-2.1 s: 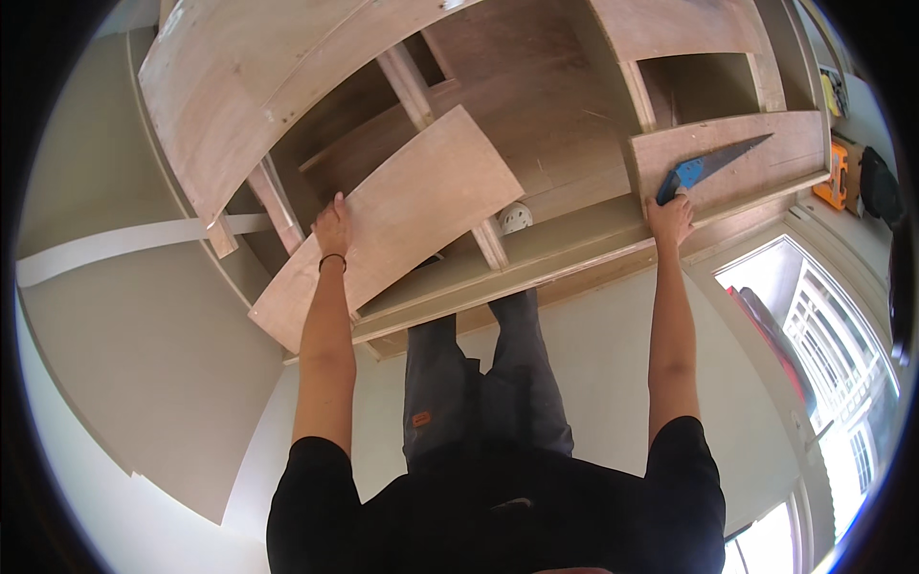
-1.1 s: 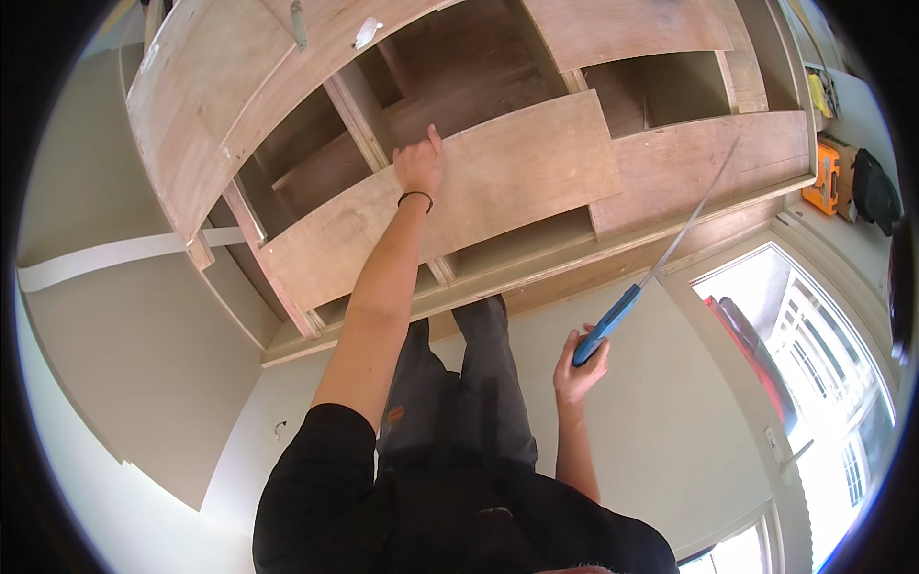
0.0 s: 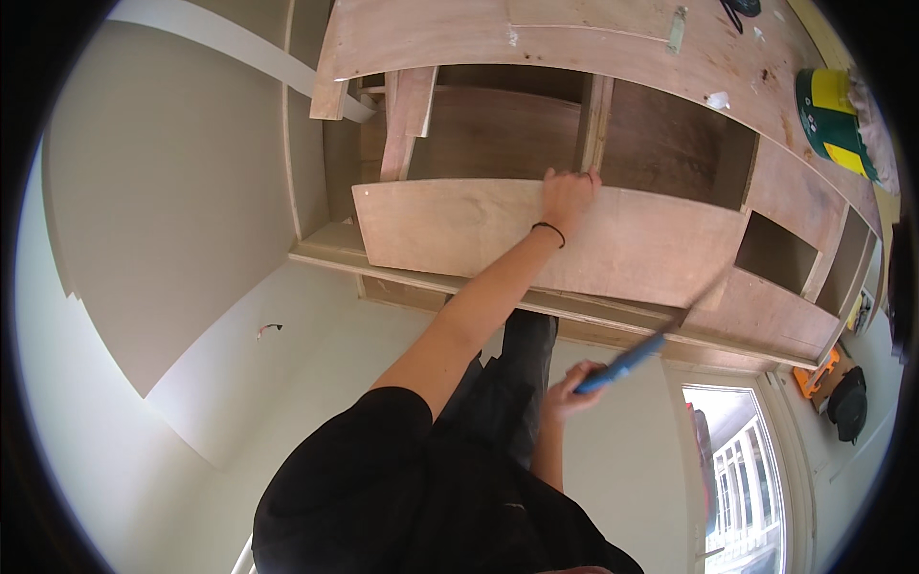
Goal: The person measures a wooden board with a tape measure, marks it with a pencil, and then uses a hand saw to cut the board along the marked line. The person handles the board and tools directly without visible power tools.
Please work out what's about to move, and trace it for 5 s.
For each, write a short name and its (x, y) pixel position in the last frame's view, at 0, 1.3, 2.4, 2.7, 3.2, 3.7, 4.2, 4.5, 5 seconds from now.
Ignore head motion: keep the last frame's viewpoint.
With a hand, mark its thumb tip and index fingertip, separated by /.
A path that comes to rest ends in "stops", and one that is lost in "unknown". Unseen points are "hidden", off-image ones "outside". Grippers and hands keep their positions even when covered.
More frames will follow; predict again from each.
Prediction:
long plywood board: (553, 241) (630, 258) (551, 237) (537, 208) (539, 207) (526, 208) (549, 212) (553, 219) (550, 239)
blue-handled hand saw: (666, 333) (779, 393) (735, 344) (692, 371) (636, 306) (616, 304) (633, 263) (635, 244) (630, 258)
left hand: (592, 169)/(578, 194) (704, 241)/(680, 256) (593, 176)/(572, 199) (568, 141)/(552, 156) (537, 145)/(517, 164) (522, 149)/(507, 171) (556, 155)/(537, 175) (565, 160)/(550, 176) (556, 183)/(544, 201)
right hand: (586, 362)/(590, 364) (754, 396)/(750, 397) (700, 339)/(695, 339) (626, 371)/(629, 374) (577, 343)/(583, 354) (557, 353)/(579, 350) (601, 326)/(613, 324) (617, 312)/(621, 317) (613, 321)/(616, 328)

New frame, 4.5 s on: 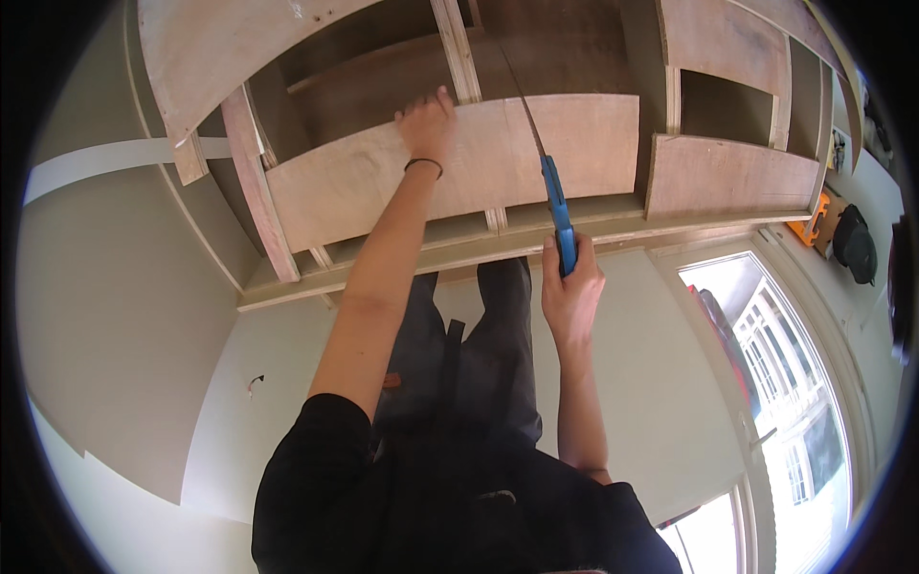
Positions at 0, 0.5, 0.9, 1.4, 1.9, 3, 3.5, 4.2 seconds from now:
long plywood board: (457, 161) (464, 182) (465, 196) (478, 196) (483, 193) (480, 197) (477, 197) (487, 200)
blue-handled hand saw: (544, 155) (547, 172) (551, 186) (536, 188) (547, 216) (533, 179) (536, 187) (524, 164)
left hand: (442, 95)/(436, 118) (445, 122)/(442, 145) (465, 130)/(456, 144) (488, 127)/(466, 136) (487, 128)/(465, 137) (512, 145)/(466, 138) (512, 141)/(465, 136) (472, 118)/(464, 137)
right hand: (552, 240)/(561, 242) (552, 250)/(562, 256) (559, 262)/(568, 259) (544, 262)/(557, 260) (553, 292)/(566, 289) (538, 247)/(548, 254) (543, 243)/(551, 252) (530, 206)/(538, 235)

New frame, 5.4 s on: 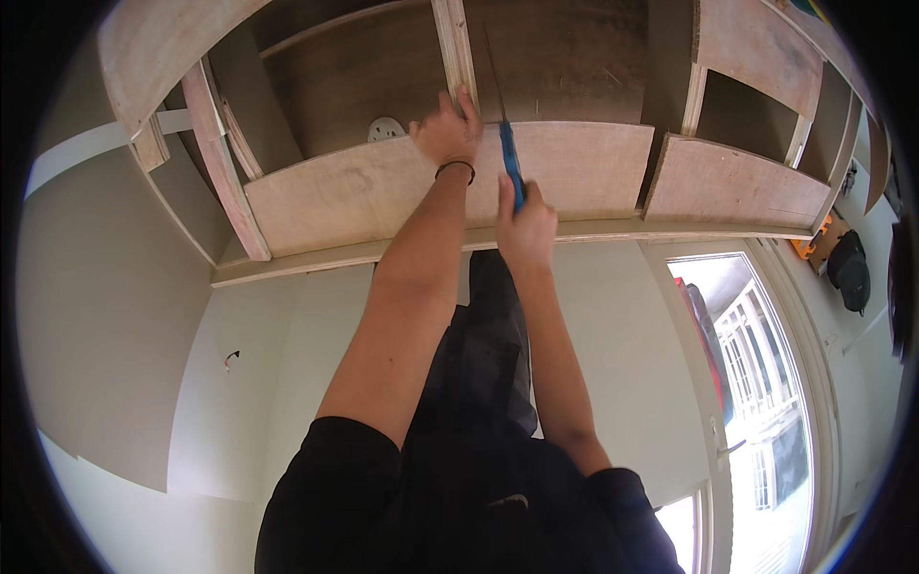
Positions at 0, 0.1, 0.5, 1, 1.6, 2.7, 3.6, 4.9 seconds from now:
blue-handled hand saw: (504, 122) (512, 120) (513, 129) (521, 179) (519, 181) (525, 204) (518, 208) (518, 198)
right hand: (510, 187)/(520, 208) (514, 181)/(521, 204) (515, 188)/(522, 212) (516, 237)/(525, 254) (520, 237)/(526, 253) (525, 264)/(528, 280) (515, 285)/(520, 287) (519, 253)/(523, 263)

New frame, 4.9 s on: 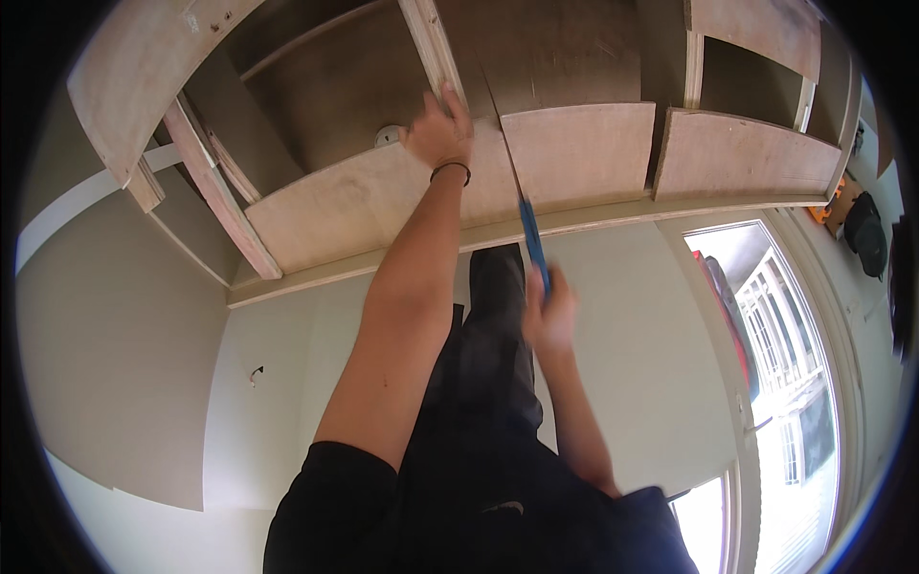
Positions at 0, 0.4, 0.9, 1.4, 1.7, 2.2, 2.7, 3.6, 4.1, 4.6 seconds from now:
long plywood board: (471, 175) (471, 175) (452, 168) (441, 169) (441, 169) (441, 169) (441, 169) (441, 169) (446, 176) (469, 173)
blue-handled hand saw: (520, 192) (533, 254) (533, 237) (526, 217) (524, 217) (529, 197) (530, 189) (536, 207) (530, 237) (536, 259)
left hand: (447, 88)/(442, 109) (447, 86)/(440, 105) (443, 94)/(423, 89) (311, 230)/(310, 229) (315, 276)/(314, 273) (403, 314)/(394, 299) (394, 318)/(387, 308) (370, 276)/(364, 266) (409, 125)/(401, 125) (458, 83)/(435, 98)
right hand: (525, 251)/(532, 259) (535, 330)/(540, 336) (541, 311)/(541, 314) (522, 266)/(529, 263) (516, 259)/(526, 250) (525, 236)/(532, 227) (533, 227)/(539, 221) (541, 259)/(548, 254) (537, 308)/(529, 307) (542, 350)/(545, 356)

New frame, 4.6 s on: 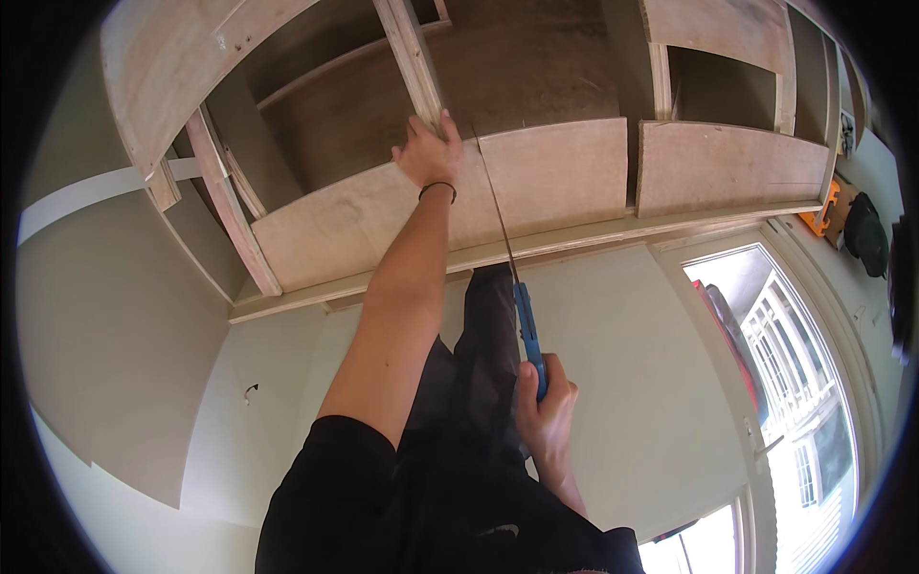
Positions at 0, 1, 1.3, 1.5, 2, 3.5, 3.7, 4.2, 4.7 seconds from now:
long plywood board: (457, 198) (457, 199) (460, 196) (462, 195) (460, 195) (461, 197) (461, 197) (462, 198) (435, 202)
blue-handled hand saw: (513, 268) (504, 230) (478, 138) (501, 209) (498, 198) (489, 166) (521, 293) (521, 300) (484, 148)
left hand: (446, 113)/(426, 128) (449, 115)/(430, 129) (449, 117)/(430, 130) (449, 114)/(429, 129) (450, 116)/(430, 131) (450, 116)/(429, 130) (450, 116)/(430, 131) (450, 116)/(430, 130) (402, 131)/(399, 146)
right hand: (520, 357)/(525, 367) (507, 301)/(517, 312) (487, 201)/(498, 221) (507, 283)/(515, 291) (501, 265)/(508, 274) (497, 239)/(505, 249) (519, 355)/(523, 362) (519, 356)/(522, 362) (493, 198)/(497, 213)

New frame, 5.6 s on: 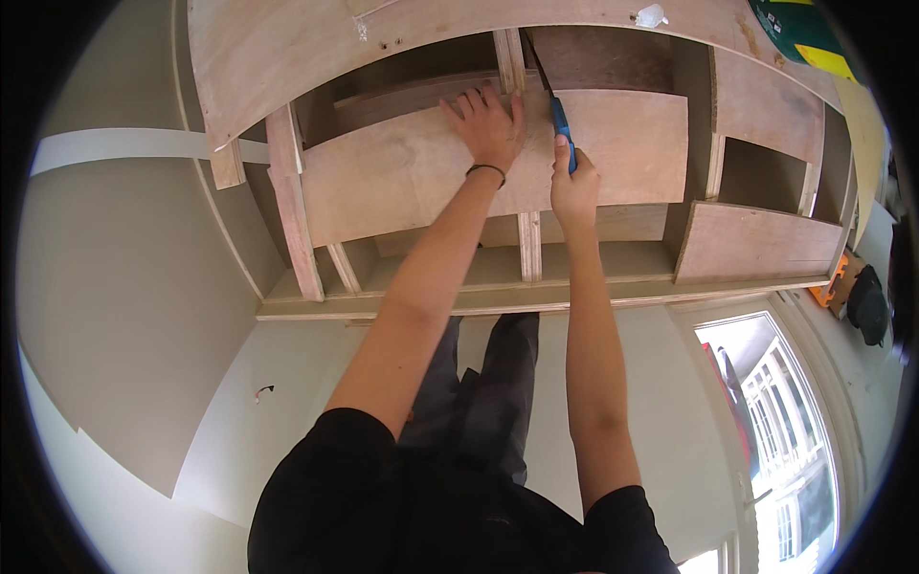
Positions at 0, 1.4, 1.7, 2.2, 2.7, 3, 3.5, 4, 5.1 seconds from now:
long plywood board: (495, 155) (516, 160) stops
blue-handled hand saw: (553, 98) (547, 90) (582, 218) (577, 250) (564, 173) (573, 193) (576, 241) (586, 274) (586, 294)
left hand: (503, 81)/(482, 83) (500, 83)/(500, 98) (501, 84)/(499, 99) (498, 80)/(495, 97) stops
right hand: (560, 138)/(558, 170) (557, 145)/(558, 171) (586, 284)/(584, 295) (577, 316)/(578, 327) (569, 249)/(567, 254) (577, 240)/(577, 261) (573, 294)/(575, 306) (582, 336)/(583, 349) (577, 340)/(574, 343)

